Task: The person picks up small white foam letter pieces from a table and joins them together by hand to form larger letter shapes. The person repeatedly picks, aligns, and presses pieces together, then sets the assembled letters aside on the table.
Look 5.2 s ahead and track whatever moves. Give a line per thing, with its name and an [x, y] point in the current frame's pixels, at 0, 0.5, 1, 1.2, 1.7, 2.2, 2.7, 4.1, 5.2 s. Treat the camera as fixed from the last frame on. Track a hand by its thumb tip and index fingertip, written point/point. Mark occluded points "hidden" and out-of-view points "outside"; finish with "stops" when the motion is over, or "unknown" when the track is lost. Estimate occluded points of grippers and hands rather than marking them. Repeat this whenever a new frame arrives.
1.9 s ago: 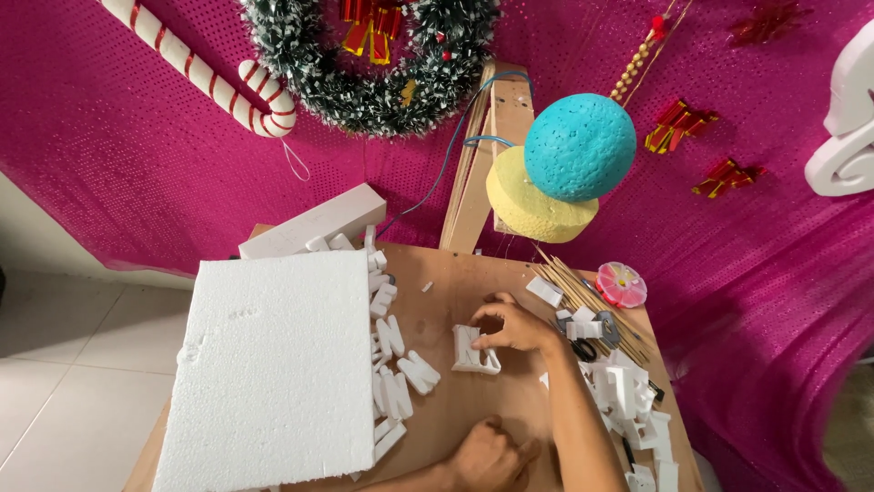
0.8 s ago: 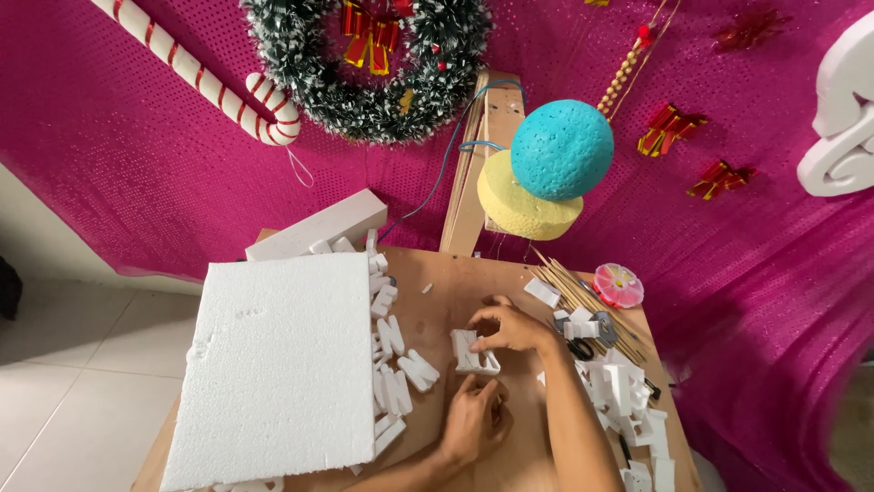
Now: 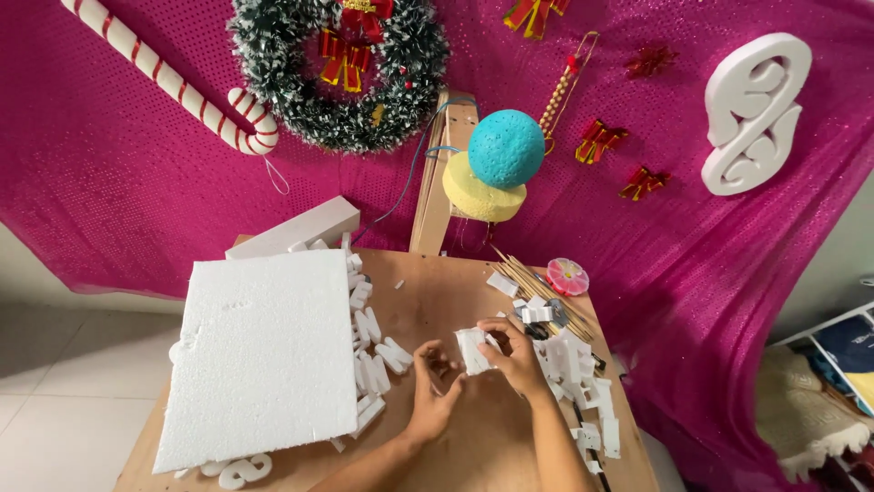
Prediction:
small white foam block: [475, 350] [481, 341] [492, 331] [476, 344] [466, 352] [458, 348] [451, 350] [451, 354] [457, 344]
thin white foam strip: hidden [462, 361] [499, 411] [499, 411] [499, 411] [499, 411] [499, 411] hidden hidden
bent white foam offcut: hidden hidden hidden hidden [479, 375] [483, 352] [486, 340] hidden hidden
left hand: [464, 374]/[442, 346] [466, 367]/[460, 364] [481, 387]/[476, 375] [471, 373]/[462, 357] [459, 365]/[451, 350] [457, 364]/[448, 351] [461, 365]/[451, 353] [458, 369]/[448, 354] [466, 373]/[450, 349]
right hand: [482, 345]/[480, 331] [489, 335]/[490, 323] [504, 328]/[508, 314] [486, 337]/[490, 328] [475, 344]/[481, 340] [475, 357]/[474, 324] [475, 358]/[474, 334] [523, 327]/[528, 313] [453, 349]/[458, 335]

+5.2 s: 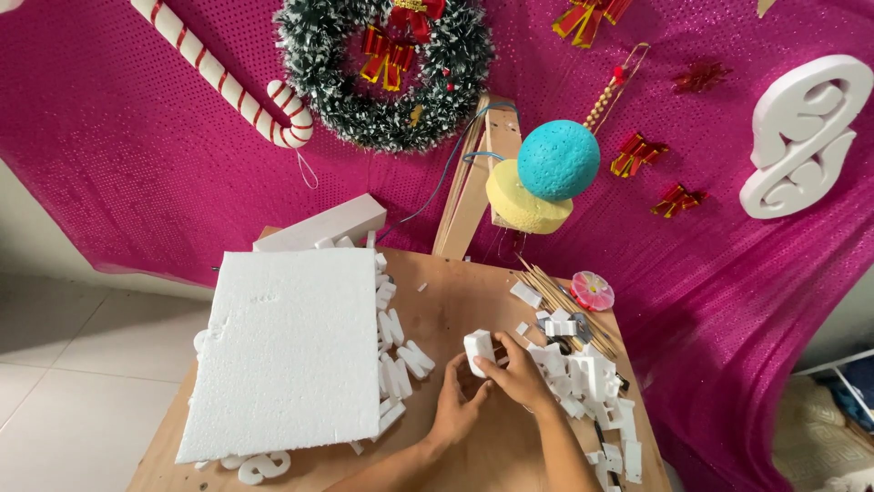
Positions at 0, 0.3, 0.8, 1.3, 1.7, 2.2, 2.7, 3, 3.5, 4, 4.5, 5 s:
small white foam block: [479, 353] [481, 327] [472, 311] [468, 316] stops
left hand: [487, 384]/[471, 357] [501, 424]/[508, 415] [534, 467]/[535, 467] [511, 471]/[508, 476] [512, 476]/[501, 479] [514, 468]/[500, 477] [512, 467]/[509, 475] [513, 467]/[510, 475] [512, 467]/[508, 475] [515, 465]/[513, 474] [518, 465]/[518, 472] [521, 468]/[523, 472]
right hand: [476, 358]/[480, 343] [478, 338]/[491, 319] [476, 320]/[473, 301] [470, 327]/[469, 303] [467, 329]/[469, 306] stops

